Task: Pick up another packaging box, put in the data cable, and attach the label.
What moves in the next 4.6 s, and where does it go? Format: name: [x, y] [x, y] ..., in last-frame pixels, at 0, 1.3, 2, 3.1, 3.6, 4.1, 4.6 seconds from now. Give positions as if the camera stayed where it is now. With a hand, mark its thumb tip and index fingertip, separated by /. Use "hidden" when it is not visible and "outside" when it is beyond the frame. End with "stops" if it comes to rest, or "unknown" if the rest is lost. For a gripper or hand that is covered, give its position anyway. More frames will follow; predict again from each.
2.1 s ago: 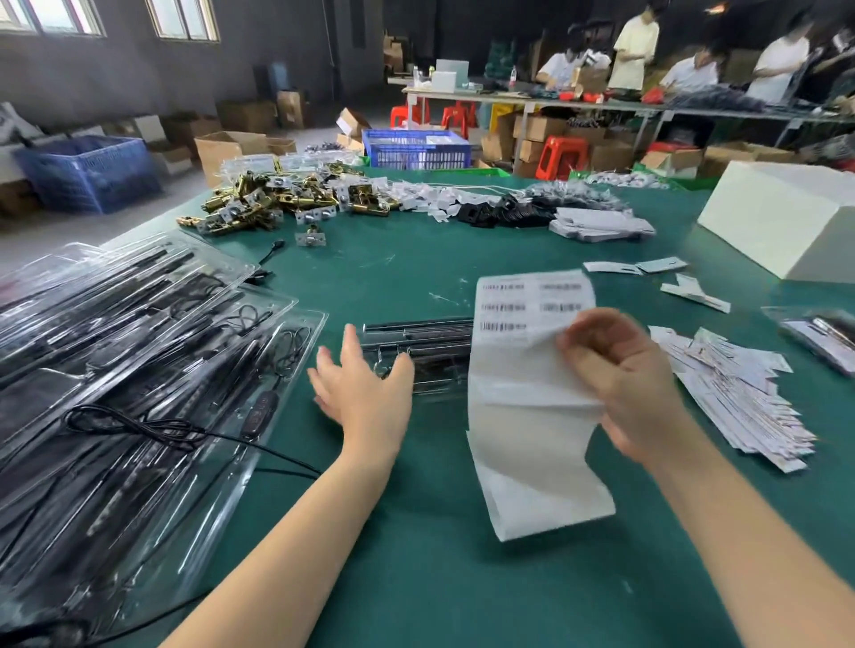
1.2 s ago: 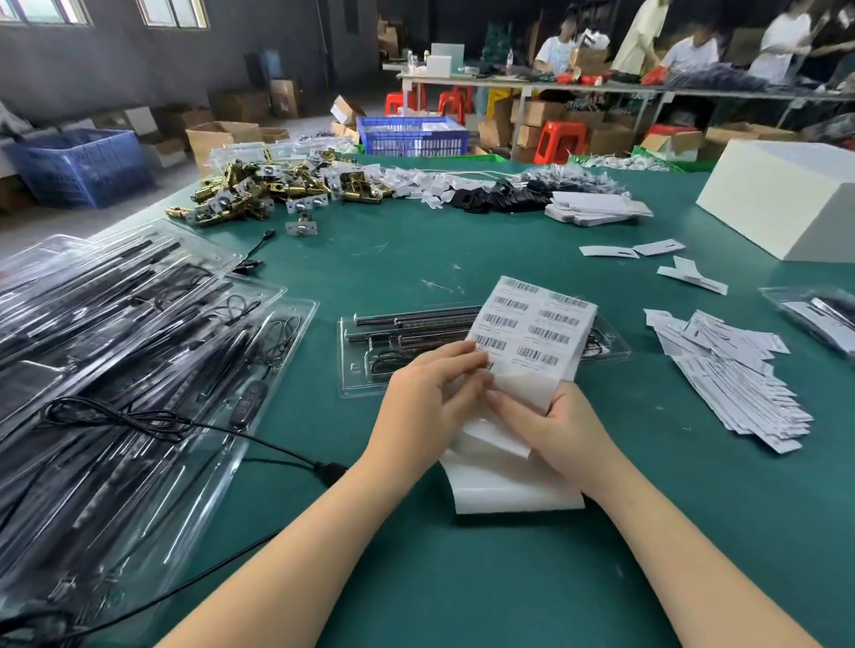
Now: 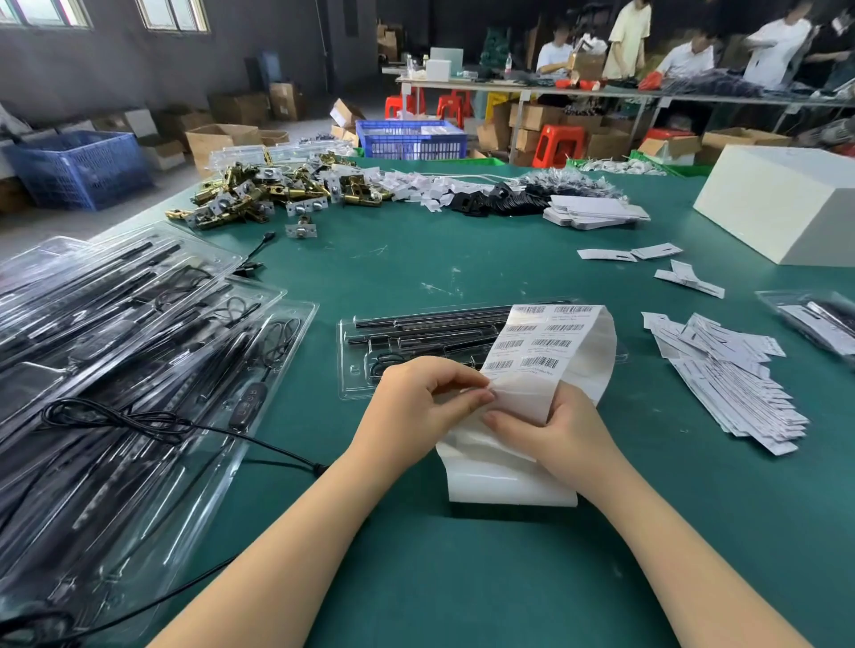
clear plastic blister package with black rods: [461, 337] [461, 337] [461, 337] [461, 337] [461, 337] [510, 342] [512, 340]
white barcode label sheet: [528, 401] [526, 392] [539, 410] [593, 424] stops
small barcode sticker: [498, 366] [415, 341] [405, 337] [432, 338] [447, 321] [471, 315] [444, 337]
left hand: [489, 395]/[485, 382] [393, 328]/[402, 333] [390, 318]/[398, 326] [422, 335]/[419, 333] [427, 337]/[397, 300] [419, 376]/[401, 337] [400, 375]/[418, 336]
right hand: [484, 414]/[477, 384] [511, 398]/[520, 360] [542, 325]/[540, 316] [436, 325]/[428, 344] [467, 321]/[460, 332] [494, 319]/[488, 325] [467, 334]/[464, 344]

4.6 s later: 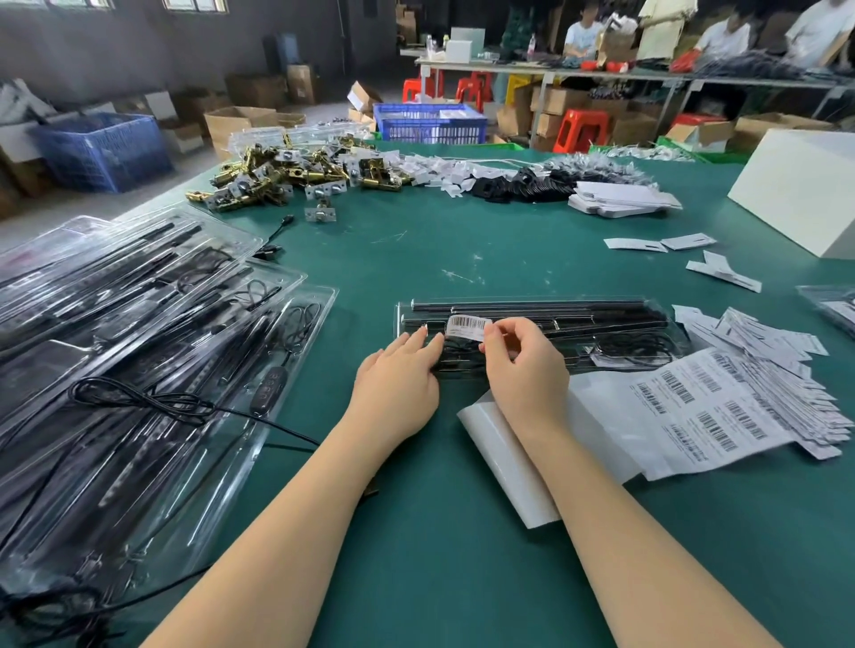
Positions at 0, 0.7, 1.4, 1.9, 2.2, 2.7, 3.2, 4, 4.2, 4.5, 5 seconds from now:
clear plastic blister package with black rods: [540, 331] [540, 331] [540, 331] [540, 331] [540, 331] [532, 316] [523, 289] [504, 269] [458, 285] [423, 266] [473, 274]
white barcode label sheet: [621, 421] [621, 421] [621, 421] [621, 421] [621, 421] [621, 421] [621, 421] [621, 421] [621, 421] [621, 421] [681, 420]
small barcode sticker: [468, 326] [456, 330] [453, 347] [452, 348] [451, 348] [451, 317] [495, 301] hidden hidden hidden hidden
left hand: [421, 364]/[439, 324] [436, 327]/[434, 338] [437, 346]/[431, 358] [426, 349]/[448, 332] [402, 357]/[414, 334] [397, 312]/[377, 295] [405, 295]/[380, 252] [446, 325]/[431, 332] [425, 328]/[404, 320] [367, 294]/[356, 284] [532, 430]/[529, 385]
right hand: [492, 324]/[488, 334] [481, 322]/[476, 335] [470, 332]/[477, 345] [477, 356]/[448, 339] [493, 348]/[479, 328] [444, 341]/[476, 305] [519, 318]/[523, 271] [536, 290]/[532, 298] [612, 309]/[607, 314] [567, 306]/[564, 318] [588, 307]/[579, 310]

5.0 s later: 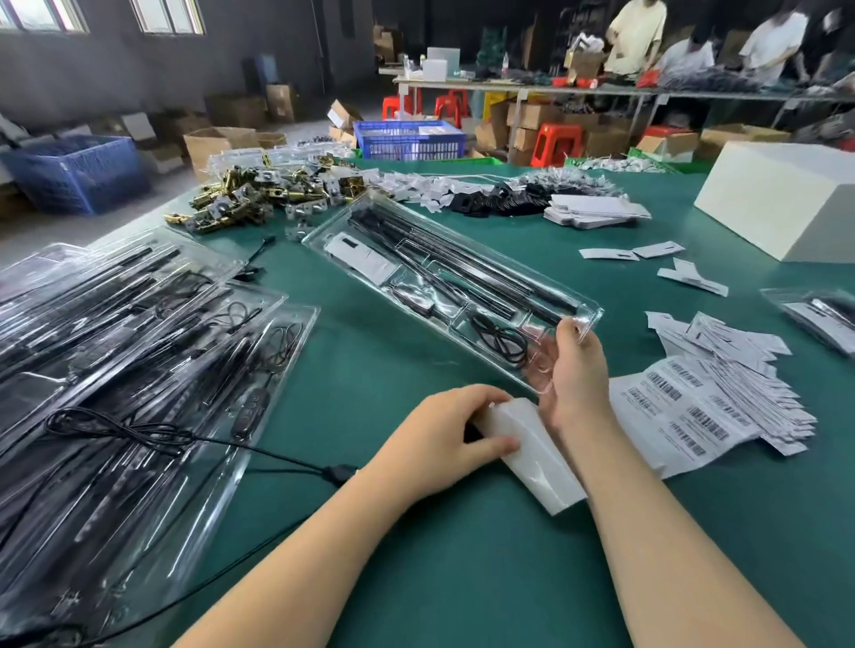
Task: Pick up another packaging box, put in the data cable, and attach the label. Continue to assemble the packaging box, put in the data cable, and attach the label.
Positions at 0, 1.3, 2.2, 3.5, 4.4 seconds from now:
clear plastic blister package with black rods: [452, 289] hidden outside stops
white barcode label sheet: [635, 425] hidden hidden [614, 213] [588, 338]

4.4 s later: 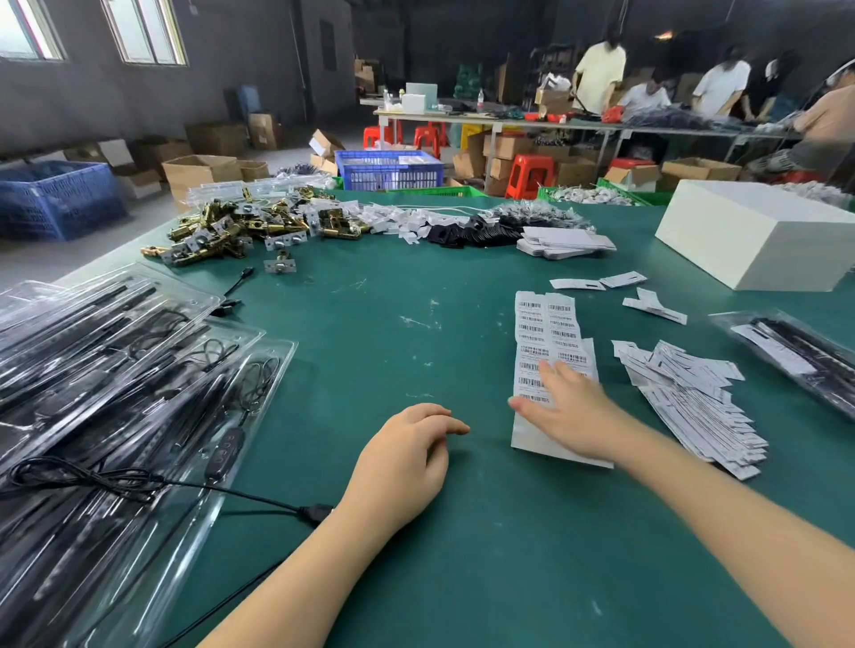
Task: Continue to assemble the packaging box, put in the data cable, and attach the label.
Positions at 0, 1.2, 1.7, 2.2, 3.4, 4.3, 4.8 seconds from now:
white barcode label sheet: [556, 371] [603, 366] stops
clear plastic blister package with black rods: [83, 341] [40, 369] [173, 307] [306, 244] [401, 384] stops
black USB data cable: [224, 604] [224, 604] [339, 482] [446, 367] [557, 420] [549, 360] [512, 369]
left hand: [434, 436]/[468, 427] [92, 387]/[7, 319] unknown
right hand: [507, 397]/[536, 355] [502, 394]/[492, 390] [505, 395]/[494, 392] [505, 395]/[493, 393] [541, 426]/[535, 378] [558, 384]/[575, 356] [580, 358]/[560, 364]

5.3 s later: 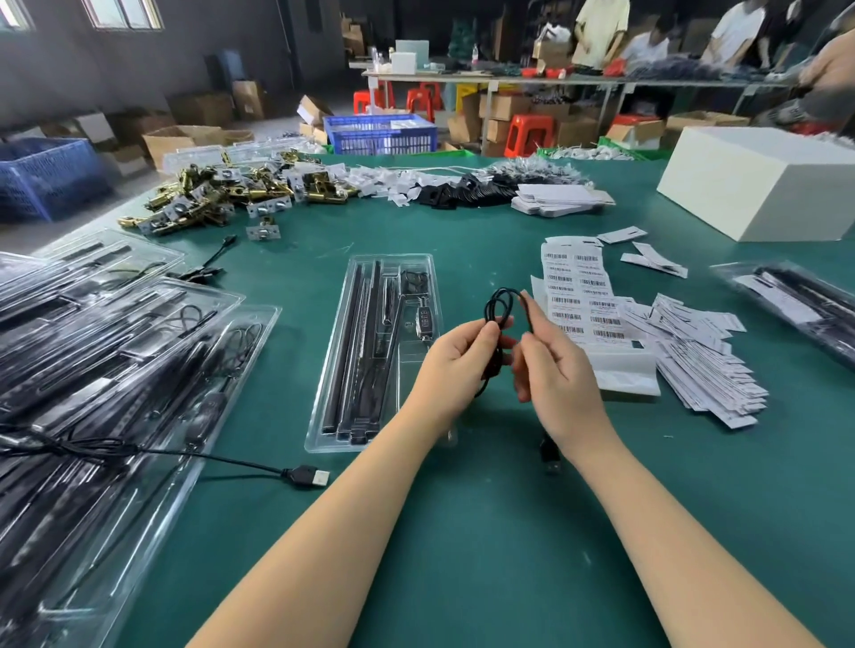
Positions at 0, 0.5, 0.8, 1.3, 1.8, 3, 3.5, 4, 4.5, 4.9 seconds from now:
black USB data cable: [497, 327] [485, 320] [448, 331] [475, 323] [508, 333] [516, 331] [521, 326] [560, 329] [537, 335] [467, 354]
left hand: [493, 326]/[515, 325] [496, 326]/[497, 345] [447, 312]/[457, 328] [476, 321]/[485, 331] [507, 339]/[500, 354] [514, 345]/[507, 360] [518, 338]/[497, 360] [488, 389]/[484, 351] [459, 348]/[469, 342] [450, 361]/[457, 336]
right hand: [527, 333]/[519, 289] [487, 369]/[490, 313] [473, 396]/[501, 299] [537, 334]/[541, 321] [526, 335]/[530, 318] [535, 326]/[523, 320] [520, 325]/[524, 317] [575, 310]/[562, 326] [544, 318]/[530, 331] [463, 332]/[475, 353]

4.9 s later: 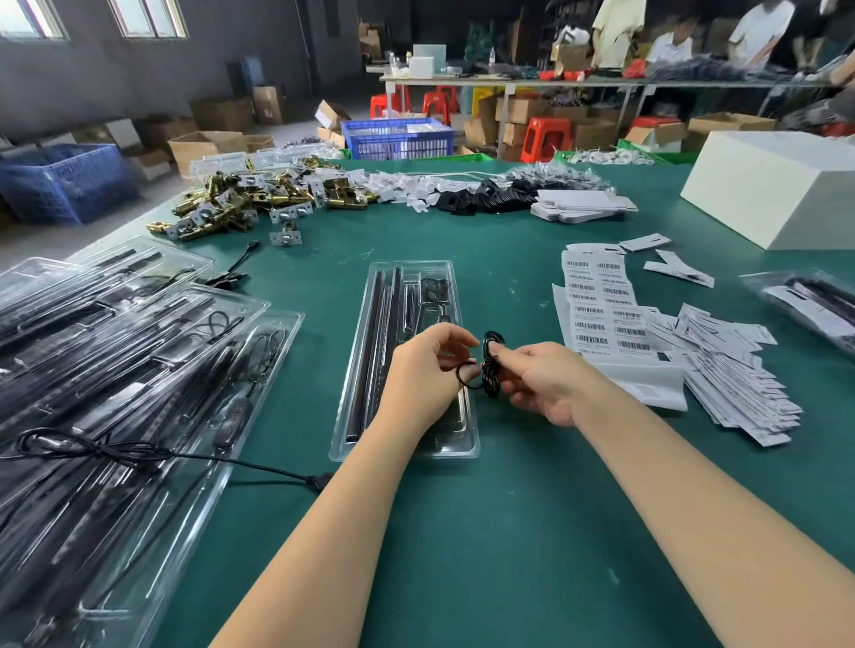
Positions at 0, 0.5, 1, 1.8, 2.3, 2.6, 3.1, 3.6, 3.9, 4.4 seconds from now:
black USB data cable: [490, 365] [490, 377] [491, 367] [495, 367] [488, 371] [489, 375] [485, 373] [483, 374] [477, 382] [460, 402]
left hand: [473, 371]/[480, 347] [472, 375]/[488, 358] [476, 377]/[487, 351] [477, 372]/[493, 341] [460, 378]/[477, 320] [488, 466]/[456, 379] [471, 417]/[445, 410] [455, 403]/[429, 418] [460, 399]/[433, 406] [447, 401]/[434, 407]
right hand: [485, 342]/[498, 363] [482, 354]/[494, 372] [485, 351]/[495, 371] [488, 354]/[494, 379] [484, 348]/[491, 371] [482, 347]/[491, 370] [479, 351]/[485, 373] [475, 353]/[483, 378] [467, 356]/[485, 376] [446, 361]/[466, 397]

